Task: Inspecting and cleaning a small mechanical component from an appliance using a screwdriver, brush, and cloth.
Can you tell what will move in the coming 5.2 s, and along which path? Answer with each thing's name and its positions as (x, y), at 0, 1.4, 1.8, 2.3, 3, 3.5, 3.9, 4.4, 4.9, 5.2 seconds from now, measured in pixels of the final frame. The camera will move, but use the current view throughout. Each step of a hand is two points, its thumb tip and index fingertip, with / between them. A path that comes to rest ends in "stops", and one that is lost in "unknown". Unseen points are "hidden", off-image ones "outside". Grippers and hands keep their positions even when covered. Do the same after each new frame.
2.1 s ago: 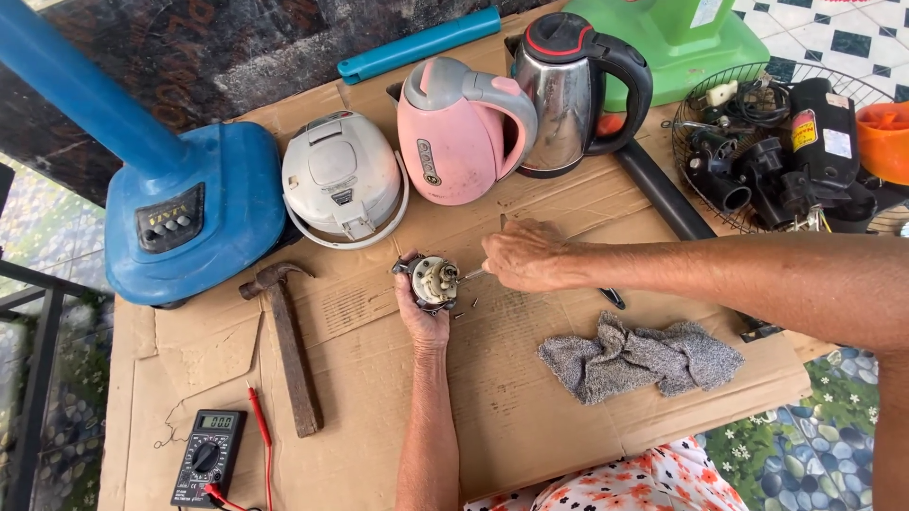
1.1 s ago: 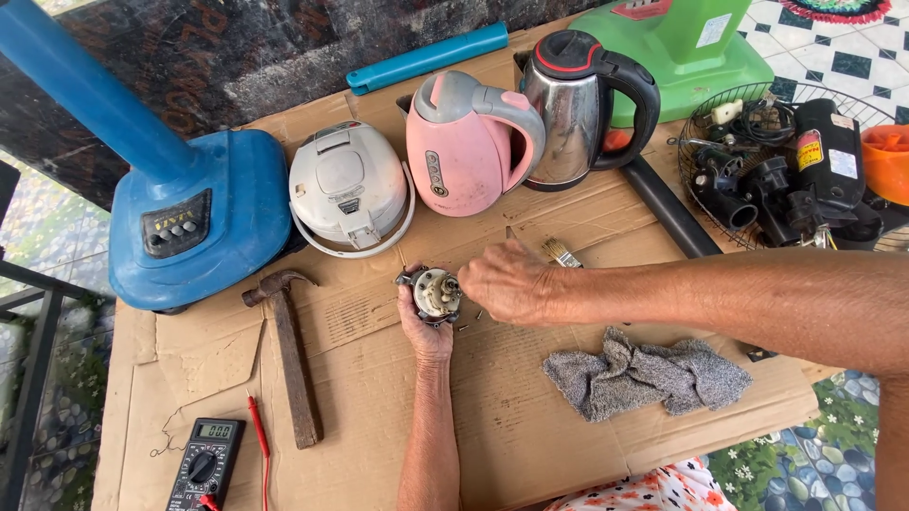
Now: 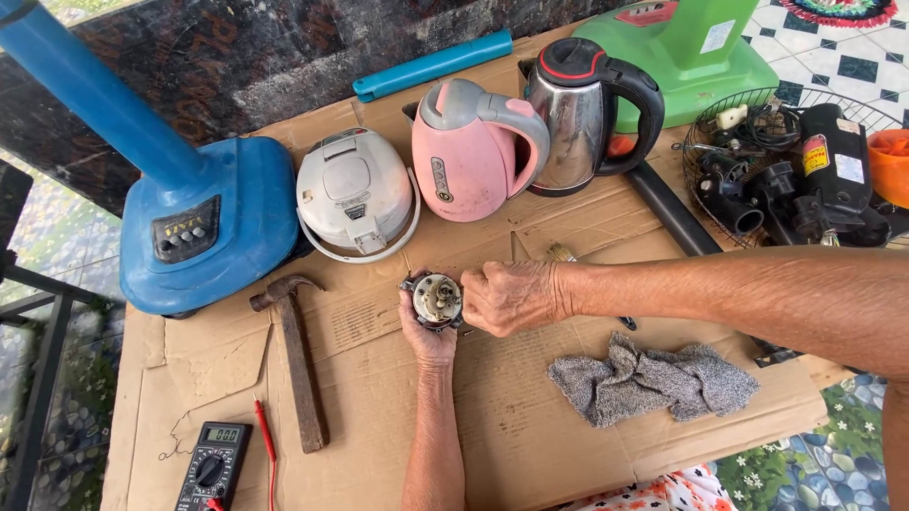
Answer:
small clear-handled screwdriver: hidden hidden hidden hidden (491, 289) (515, 273) (513, 291) (518, 298) stops
right hand: (480, 307)/(485, 299) (473, 314)/(479, 306) (488, 296)/(498, 297) (501, 282)/(507, 291) (494, 296)/(500, 304) (516, 288)/(524, 287) (510, 305)/(514, 288) (485, 327)/(482, 324) (477, 320)/(479, 319) (500, 288)/(497, 285)

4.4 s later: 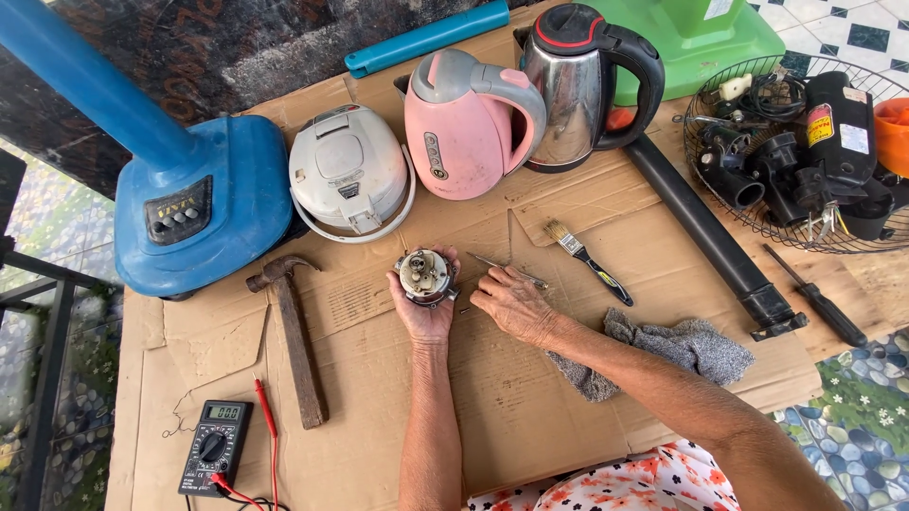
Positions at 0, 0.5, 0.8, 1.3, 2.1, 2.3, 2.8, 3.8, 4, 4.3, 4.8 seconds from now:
small round motor with white cap: (425, 275) (427, 281) (428, 281) (433, 284) (441, 287) (444, 287) (443, 265) (416, 276) (421, 275) stops
left hand: (387, 272)/(419, 247) (389, 271)/(417, 245) (389, 271)/(418, 244) (392, 270)/(426, 247) (401, 265)/(448, 245) (394, 269)/(444, 244) (386, 274)/(423, 247) (380, 284)/(412, 238) stops
right hand: (483, 305)/(480, 302) (474, 298)/(476, 297) (497, 266)/(494, 262) (460, 289)/(429, 255) (459, 309)/(427, 282) (461, 307)/(428, 273) (441, 283)/(442, 239) (430, 304)/(429, 266) (489, 288)/(487, 265) (506, 283)/(500, 275) (476, 297)/(479, 298)

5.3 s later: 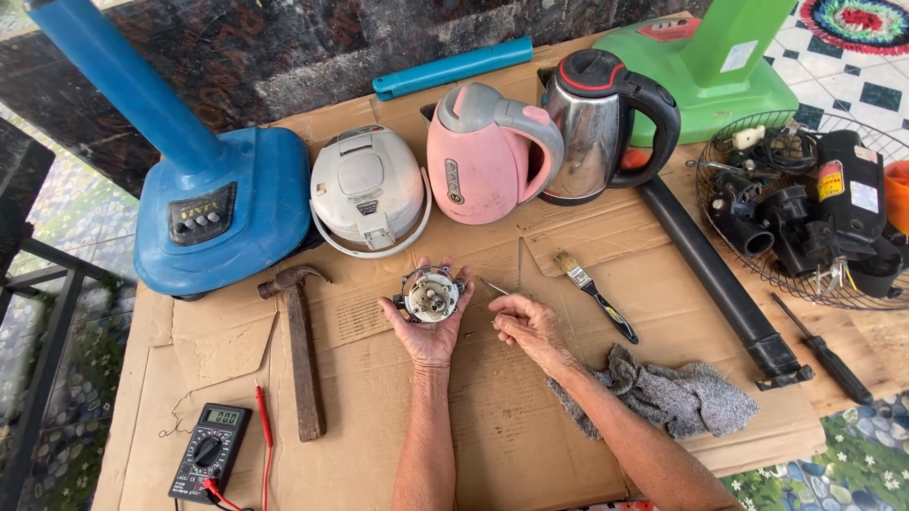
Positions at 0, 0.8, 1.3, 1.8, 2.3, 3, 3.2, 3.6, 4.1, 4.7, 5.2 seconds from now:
left hand: (378, 299)/(424, 259) (396, 291)/(435, 272) (396, 291)/(437, 265) (395, 293)/(430, 271) (391, 291)/(429, 271) (379, 298)/(420, 260) (379, 296)/(422, 260) (385, 294)/(429, 262) stops
right hand: (496, 319)/(491, 307) (449, 281)/(446, 279) (452, 285)/(451, 285) (442, 291)/(449, 286) (431, 289)/(439, 280) (467, 337)/(471, 337) (468, 336)/(472, 336) (475, 310)/(477, 301) (455, 282)/(456, 274) (454, 287)/(451, 284) (452, 283)/(451, 283)

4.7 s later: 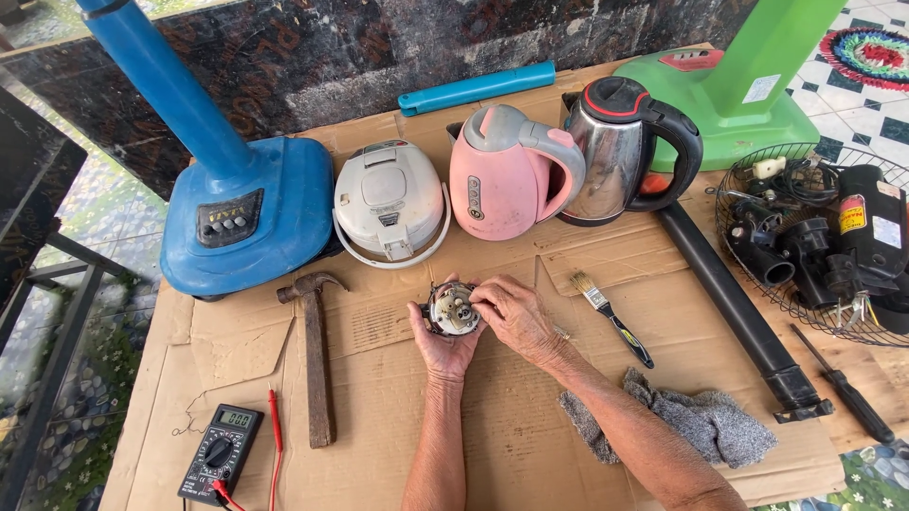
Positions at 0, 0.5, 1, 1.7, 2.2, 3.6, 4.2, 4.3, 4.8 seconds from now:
small clear-handled screwdriver: (561, 332) (561, 332) (561, 332) (524, 310) (543, 317) (505, 301) stops
right hand: (472, 300)/(469, 297) (470, 297)/(469, 297) (473, 301)/(470, 294) (525, 299)/(523, 293) (552, 328)/(559, 324) (519, 299)/(516, 288) stops

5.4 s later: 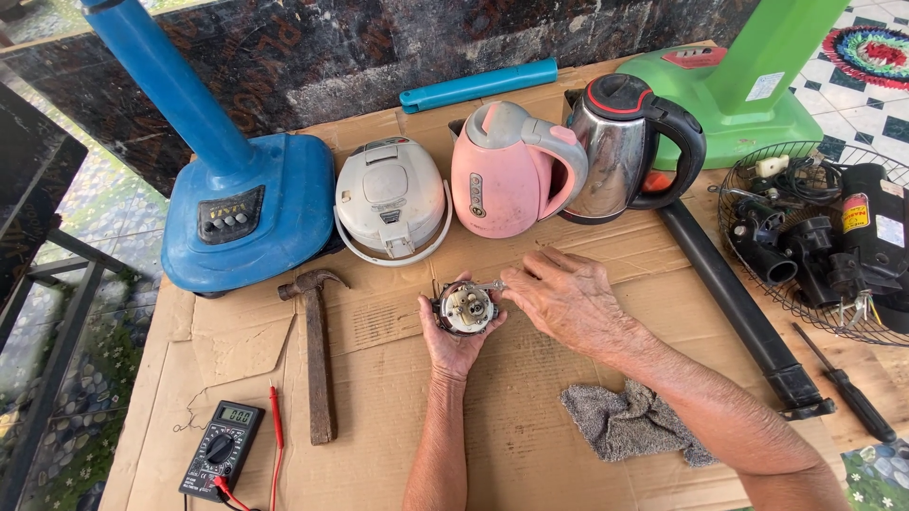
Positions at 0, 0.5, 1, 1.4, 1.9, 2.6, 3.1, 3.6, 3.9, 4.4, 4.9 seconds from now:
left hand: (416, 297)/(465, 275) (416, 296)/(465, 274) (418, 295)/(466, 273) (425, 296)/(467, 276) (428, 294)/(462, 275) (427, 295)/(468, 275) (425, 294)/(467, 274) (427, 294)/(468, 274) (427, 294)/(466, 276) (433, 293)/(470, 275) (441, 294)/(472, 276)
right hand: (507, 286)/(501, 281) (499, 285)/(499, 281) (502, 290)/(503, 289) (514, 295)/(508, 284) (488, 295)/(488, 286) (511, 288)/(511, 284) (502, 290)/(504, 281) (516, 287)/(525, 287) (509, 279)/(500, 271) (497, 294)/(510, 287) (516, 286)/(538, 294)

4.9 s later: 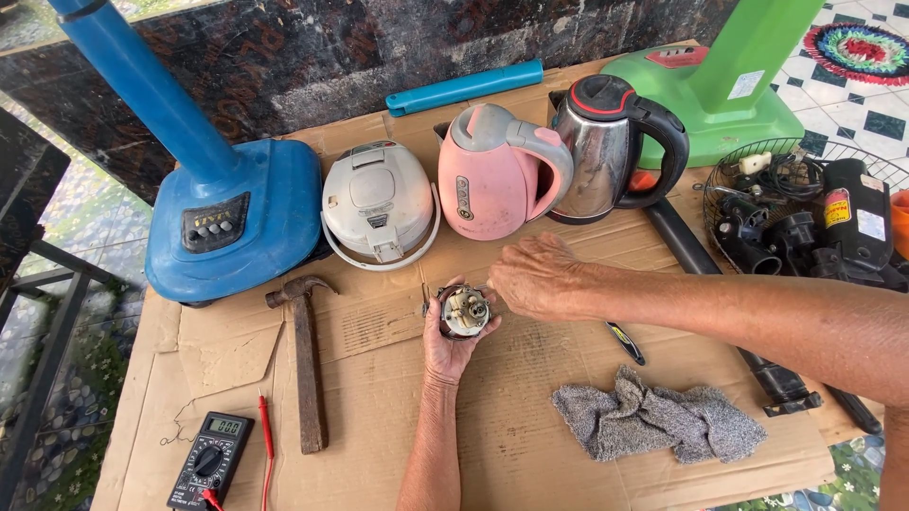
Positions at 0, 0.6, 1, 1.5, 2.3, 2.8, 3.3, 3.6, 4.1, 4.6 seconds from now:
small round motor with white cap: (464, 311) (469, 313) (466, 314) (468, 316) (469, 313) (469, 313) (471, 313) (470, 313) (469, 340) (511, 424)
small clear-handled screwdriver: hidden (479, 277) (464, 288) (465, 286) (465, 282) (471, 282) (477, 277) (493, 263) (554, 311) (519, 392)
left hand: (430, 298)/(460, 278) (436, 299)/(465, 284) (434, 296)/(461, 276) (433, 297)/(458, 282) (436, 298)/(458, 287) (434, 294)/(460, 283) (441, 298)/(462, 281) (439, 297)/(465, 277) (428, 328)/(461, 301) (468, 417)/(494, 376)
right hand: (503, 288)/(525, 296) (495, 283)/(498, 279) (466, 296)/(477, 292) (469, 295)/(478, 288) (473, 288)/(481, 286) (479, 294)/(486, 291) (479, 306)/(490, 294) (489, 275)/(497, 265) (571, 333)/(567, 314) (520, 414)/(522, 392)

